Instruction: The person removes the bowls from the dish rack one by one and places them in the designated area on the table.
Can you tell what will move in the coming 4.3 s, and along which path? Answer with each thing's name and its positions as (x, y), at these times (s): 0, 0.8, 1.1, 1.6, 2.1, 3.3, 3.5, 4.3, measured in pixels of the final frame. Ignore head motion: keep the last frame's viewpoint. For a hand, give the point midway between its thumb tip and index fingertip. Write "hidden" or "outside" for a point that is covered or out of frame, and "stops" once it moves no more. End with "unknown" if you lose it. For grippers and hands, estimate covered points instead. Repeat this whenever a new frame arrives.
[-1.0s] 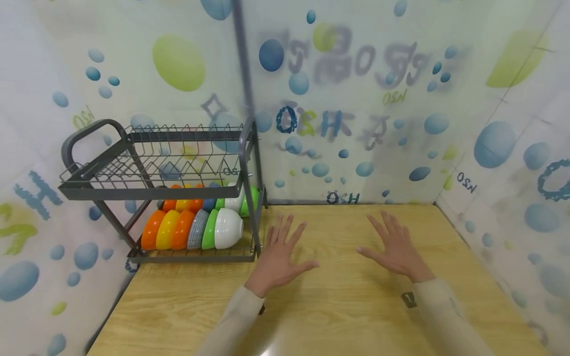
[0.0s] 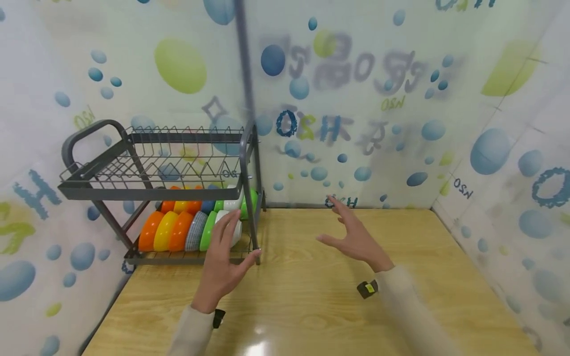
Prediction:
left hand: (244, 233) (212, 233) (210, 232) (210, 230) (212, 231) (212, 234) (212, 234) (209, 230)
right hand: (319, 216) (281, 211) (267, 210) (251, 206) (241, 205) stops

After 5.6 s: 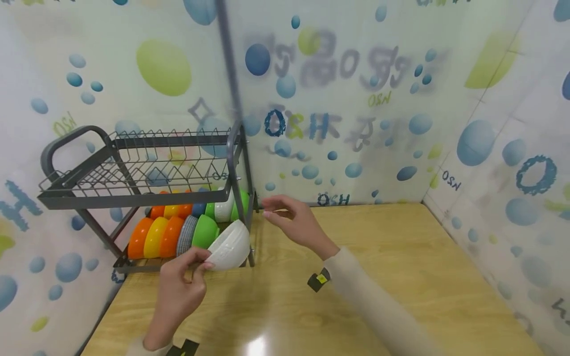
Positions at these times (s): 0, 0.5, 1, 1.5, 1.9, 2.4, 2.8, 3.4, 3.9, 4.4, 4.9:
white bowl: (229, 247) (256, 249) (282, 252) (293, 259) (297, 255) (308, 238) (326, 222) (349, 208) (358, 204) (368, 209) (370, 214)
left hand: (205, 261) (236, 264) (262, 267) (270, 274) (280, 270) (254, 235) (231, 215) (236, 208) stops
right hand: (259, 208) (284, 228) (289, 268) (303, 280) (306, 278) (316, 259) (331, 242) (349, 223) (355, 216) (363, 220) (365, 225)

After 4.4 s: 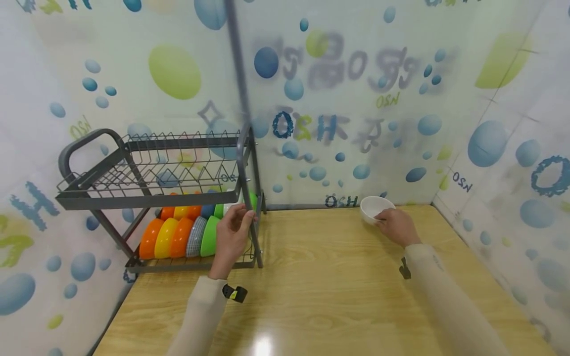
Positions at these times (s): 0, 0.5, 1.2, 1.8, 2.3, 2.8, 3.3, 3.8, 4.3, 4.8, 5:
left hand: (247, 210) (247, 210) (248, 210) (247, 211) (248, 211) (248, 211) (247, 211) (243, 212) (219, 218) (206, 226) (203, 228)
right hand: (372, 221) (374, 227) (369, 227) (361, 221) (346, 218) (330, 222) (307, 220) (279, 214) (258, 203) (244, 199) (241, 200)

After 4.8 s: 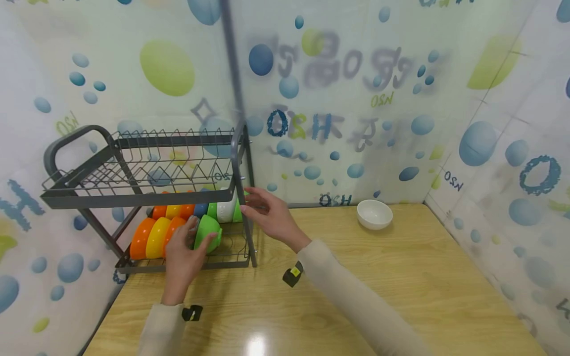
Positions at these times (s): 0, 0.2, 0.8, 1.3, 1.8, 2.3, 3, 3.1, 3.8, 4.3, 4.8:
green bowl: (208, 233) (208, 233) (210, 234) (211, 234) (215, 225) (218, 226) (221, 236) (224, 237) (259, 248) (271, 254) (279, 250)
left hand: (199, 225) (196, 227) (196, 237) (194, 237) (195, 233) (196, 236) (196, 251) (199, 253) (236, 263) (249, 269) (260, 263)
right hand: (238, 197) (235, 199) (235, 205) (234, 205) (234, 204) (234, 204) (243, 206) (246, 211) (267, 256) (278, 270) (286, 266)

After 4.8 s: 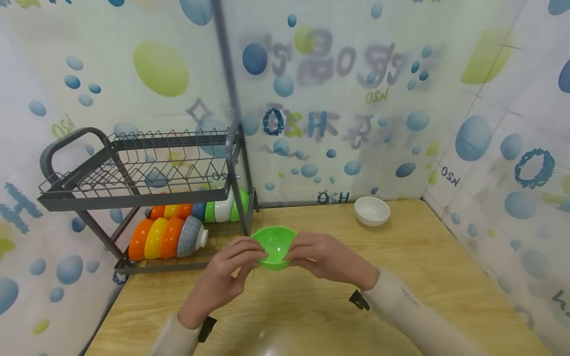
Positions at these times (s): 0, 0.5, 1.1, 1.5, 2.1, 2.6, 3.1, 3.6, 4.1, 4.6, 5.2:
green bowl: (275, 247) (289, 227) (312, 212) (322, 204) (330, 206) (334, 213) stops
left hand: (257, 261) (243, 231) (227, 206) (235, 203) (239, 207) stops
right hand: (283, 264) (297, 247) (317, 229) (324, 218) (330, 217) (334, 224) (334, 226) (327, 225) (317, 220) (302, 219) (277, 213)

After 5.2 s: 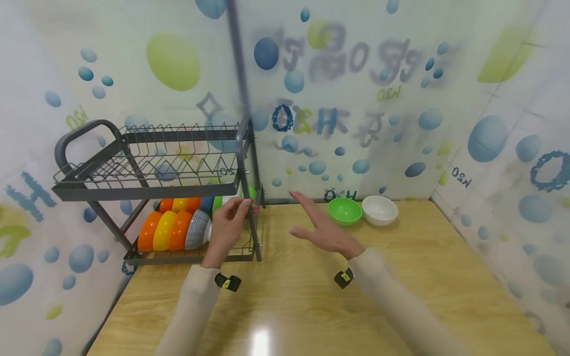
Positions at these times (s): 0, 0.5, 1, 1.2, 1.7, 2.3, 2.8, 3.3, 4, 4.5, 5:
blue and white patterned bowl: (199, 229) (199, 229) (199, 229) (199, 229) (202, 228) (201, 228) (203, 227) (206, 226) (213, 220) (216, 227) (226, 233)
left hand: (247, 202) (230, 205) (193, 206) (190, 209) (189, 221) (188, 227) (185, 226) (188, 225) (191, 227) (191, 236) (204, 245)
right hand: (285, 210) (269, 198) (248, 200) (244, 202) (242, 206) (241, 206) (242, 206) (242, 206) (242, 206) (243, 205) (254, 203)

